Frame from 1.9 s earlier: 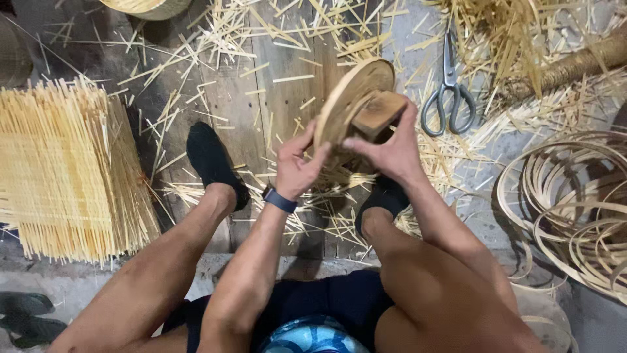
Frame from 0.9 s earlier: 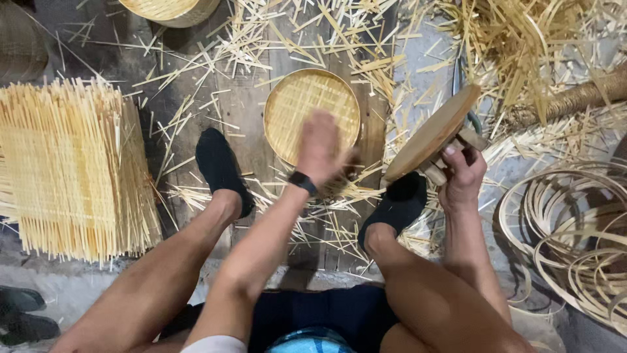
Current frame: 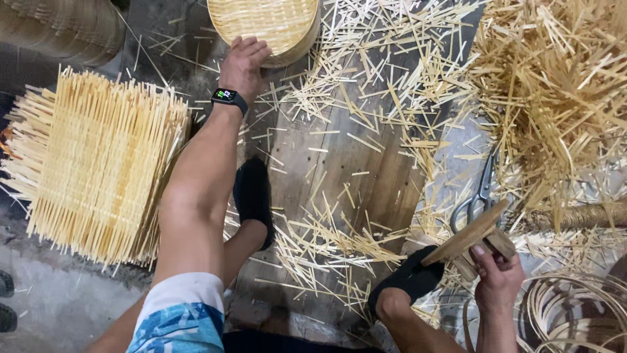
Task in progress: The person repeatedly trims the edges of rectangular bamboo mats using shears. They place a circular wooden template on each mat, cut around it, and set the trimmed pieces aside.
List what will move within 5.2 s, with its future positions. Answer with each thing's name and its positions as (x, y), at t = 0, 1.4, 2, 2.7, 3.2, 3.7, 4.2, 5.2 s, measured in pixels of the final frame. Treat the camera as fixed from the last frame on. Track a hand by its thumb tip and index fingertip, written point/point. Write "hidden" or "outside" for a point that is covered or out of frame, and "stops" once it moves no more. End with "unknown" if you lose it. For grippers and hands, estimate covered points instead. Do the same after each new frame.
round wooden template with handle: (472, 236) (387, 185) (387, 185) hidden hidden hidden hidden hidden
round woven bamboo tray: (263, 18) (286, 43) stops
woven bamboo mat: (100, 165) (98, 172) outside (399, 210) (402, 206) (407, 204) (418, 207) (412, 216)
left hand: (261, 77)/(269, 51) (159, 193)/(117, 177) outside (366, 261)/(385, 247) (358, 212)/(348, 178) (362, 236)/(395, 214) (365, 243)/(396, 215) (473, 246)/(474, 204)
right hand: (479, 249)/(492, 235) (431, 229)/(419, 228) (429, 230)/(419, 228) (437, 230)/(438, 215) (438, 229)/(439, 217) (438, 227)/(441, 217) (448, 228)/(456, 222) outside

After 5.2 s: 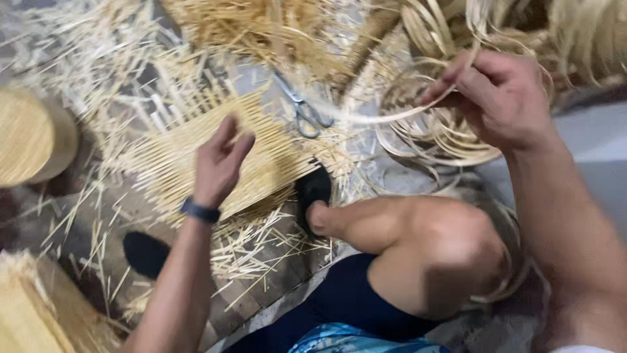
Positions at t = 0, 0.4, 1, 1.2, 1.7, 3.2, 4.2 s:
thin bamboo hoop: (377, 64) (254, 89) (230, 157) (231, 157) (219, 147) (232, 159) (221, 151)
left hand: (246, 138)/(234, 114) (166, 125)/(196, 116) (148, 145)/(158, 164) (152, 148)/(155, 172) (142, 165)/(164, 180) (197, 185)/(188, 184) (184, 118)/(183, 116)
right hand: (447, 80)/(436, 85) (328, 59)/(316, 67) (260, 82)/(284, 112) (262, 88)/(285, 109) (266, 93)/(268, 110) (269, 138)/(270, 132) (226, 209)/(204, 173)

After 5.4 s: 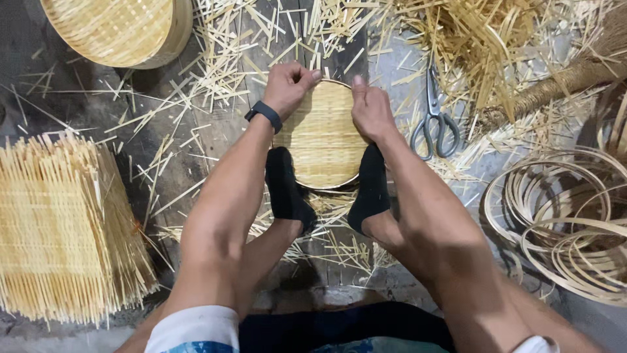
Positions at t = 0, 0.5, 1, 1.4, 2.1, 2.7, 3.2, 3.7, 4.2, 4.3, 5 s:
round wooden template with handle: hidden hidden (352, 150) (327, 163) (329, 136) (331, 144) (343, 157) (337, 161) stops
woven bamboo mat: (323, 133) (334, 135) (360, 158) (328, 165) (321, 142) (326, 150) (331, 157) (326, 160) stops
metal shears: (433, 113) (433, 113) (433, 113) (425, 128) (410, 145) (389, 139) (377, 132) (380, 133) stops
left hand: (317, 76)/(310, 86) (333, 103)/(323, 90) (326, 181)/(352, 160) (291, 194)/(304, 176) (321, 167)/(308, 117) (351, 159)/(318, 122) (351, 176)/(340, 130) (343, 185)/(344, 140) (346, 170)/(309, 131) (346, 175)/(313, 129) (356, 171)/(314, 135)
right hand: (354, 80)/(359, 104) (386, 80)/(378, 86) (454, 165)/(458, 165) (412, 161)/(433, 145) (402, 165)/(417, 149) (388, 152)/(406, 141) (387, 148)/(406, 135) (388, 146)/(401, 133) (392, 149)/(402, 138) (396, 153)/(406, 137) (395, 148)/(406, 134)

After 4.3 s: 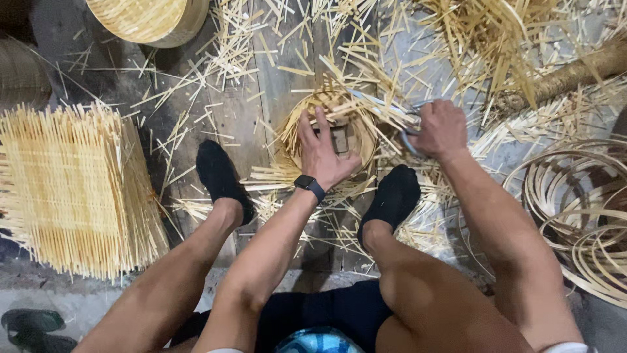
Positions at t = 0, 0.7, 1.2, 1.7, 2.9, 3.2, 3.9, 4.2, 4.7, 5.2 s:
round wooden template with handle: (339, 139) (338, 142) (337, 141) (337, 139) (335, 138) (338, 141) (325, 130) (323, 130) (326, 136) (342, 144)
woven bamboo mat: (330, 139) (333, 142) (330, 141) (334, 139) (334, 140) (336, 140) (331, 131) (330, 131) (332, 135) (345, 141)
metal shears: (400, 116) (397, 114) (394, 110) (397, 107) (424, 100) (479, 121) (525, 174) (479, 204) (502, 74) (454, 106)
left hand: (353, 156)/(317, 107) (362, 152)/(319, 112) (358, 158)/(337, 127) (350, 173)/(351, 135) (343, 178)/(358, 130) (348, 174)/(355, 119) (350, 154)/(337, 101) (348, 154)/(337, 102) (348, 147)/(322, 100) (352, 95)/(343, 91)
right hand: (413, 135)/(426, 118) (412, 129)/(427, 114) (427, 120)/(429, 113) (412, 121)/(426, 116) (431, 113)/(449, 111) (477, 148)/(494, 146) (523, 183)/(542, 188) (476, 212)/(486, 198) (502, 83)/(517, 88) (402, 131)/(406, 121)

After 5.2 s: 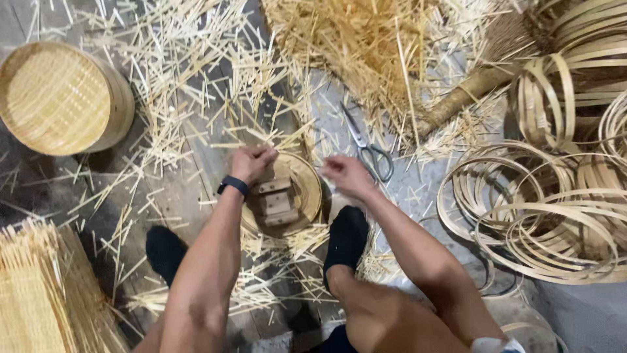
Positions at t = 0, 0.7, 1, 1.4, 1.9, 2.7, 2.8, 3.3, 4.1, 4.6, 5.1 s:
round wooden template with handle: (278, 197) (280, 190) (281, 195) (281, 183) (277, 189) (284, 187) (284, 188) (345, 160) (347, 165) (345, 167) (287, 172)
woven bamboo mat: (280, 193) (282, 190) (283, 193) (282, 182) (267, 184) (264, 172) (266, 171) (254, 185) (163, 117) (65, 115) (81, 128)
left hand: (274, 152)/(266, 150) (245, 182)/(240, 183) (246, 193)/(241, 192) (260, 211)/(265, 207) (249, 208)/(249, 198) (245, 175)/(249, 167) (245, 174)/(252, 174) (209, 162)/(212, 172) (175, 179)/(179, 160) (107, 155)/(101, 137) (246, 171)/(257, 171)
right hand: (326, 172)/(328, 162) (320, 188)/(321, 187) (320, 186)/(321, 185) (317, 196)/(314, 198) (307, 202)/(322, 167) (278, 216)/(300, 169) (277, 216)/(300, 167) (360, 178)/(358, 142) (362, 177)/(366, 151) (351, 179)/(362, 151) (316, 159)/(300, 154)

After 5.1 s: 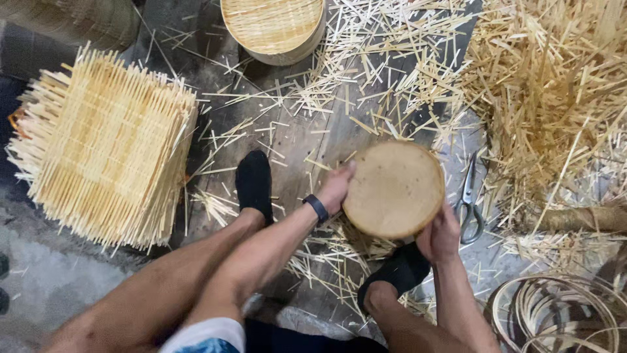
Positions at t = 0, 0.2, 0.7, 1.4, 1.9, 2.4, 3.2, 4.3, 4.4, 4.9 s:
round wooden template with handle: (394, 189) (380, 182) (376, 182) (376, 182) (376, 182) hidden hidden hidden hidden hidden
woven bamboo mat: (110, 147) (110, 147) (117, 149) (131, 157) (130, 159) (379, 170) (391, 186) (394, 179) stops
left hand: (354, 162)/(357, 167) (345, 157)/(344, 153) (177, 170)/(131, 146) (194, 174)/(152, 160) (172, 171)/(141, 146) (331, 221)/(353, 217) (362, 213)/(391, 200) (357, 226)/(394, 196) stops
right hand: (443, 201)/(422, 185) (413, 196)/(404, 194) (409, 226)/(401, 229) (412, 229)/(404, 228) (411, 227)/(403, 225) (459, 225)/(431, 210) (422, 217)/(430, 207) outside outside (599, 285)/(593, 282)

